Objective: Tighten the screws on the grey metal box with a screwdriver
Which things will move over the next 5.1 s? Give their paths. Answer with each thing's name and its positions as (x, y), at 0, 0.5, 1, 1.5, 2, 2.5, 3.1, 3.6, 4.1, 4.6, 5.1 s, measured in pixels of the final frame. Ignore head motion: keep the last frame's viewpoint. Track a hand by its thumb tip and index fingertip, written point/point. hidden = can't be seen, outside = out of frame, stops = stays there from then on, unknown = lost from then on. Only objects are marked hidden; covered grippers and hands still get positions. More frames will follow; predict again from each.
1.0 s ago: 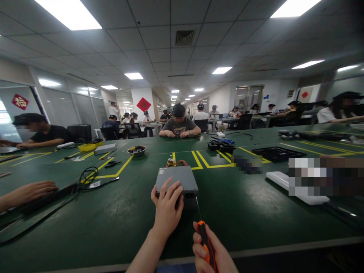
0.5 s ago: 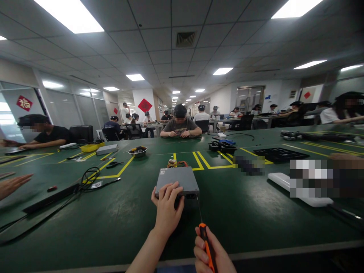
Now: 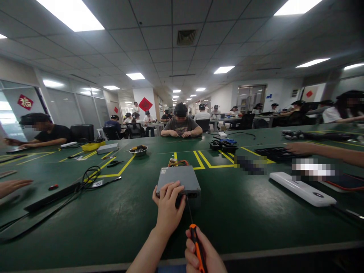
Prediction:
orange and black screwdriver: (195, 234) (193, 233) (193, 233) (193, 231) (191, 230) (190, 231) (190, 229) (191, 229) (191, 230) (202, 232) (205, 231)
right hand: (198, 228)/(186, 235) (195, 227)/(185, 232) (196, 225)/(186, 230) (195, 226)/(185, 227) (195, 226)/(185, 228) (194, 227)/(182, 227) (193, 224)/(184, 230) unknown

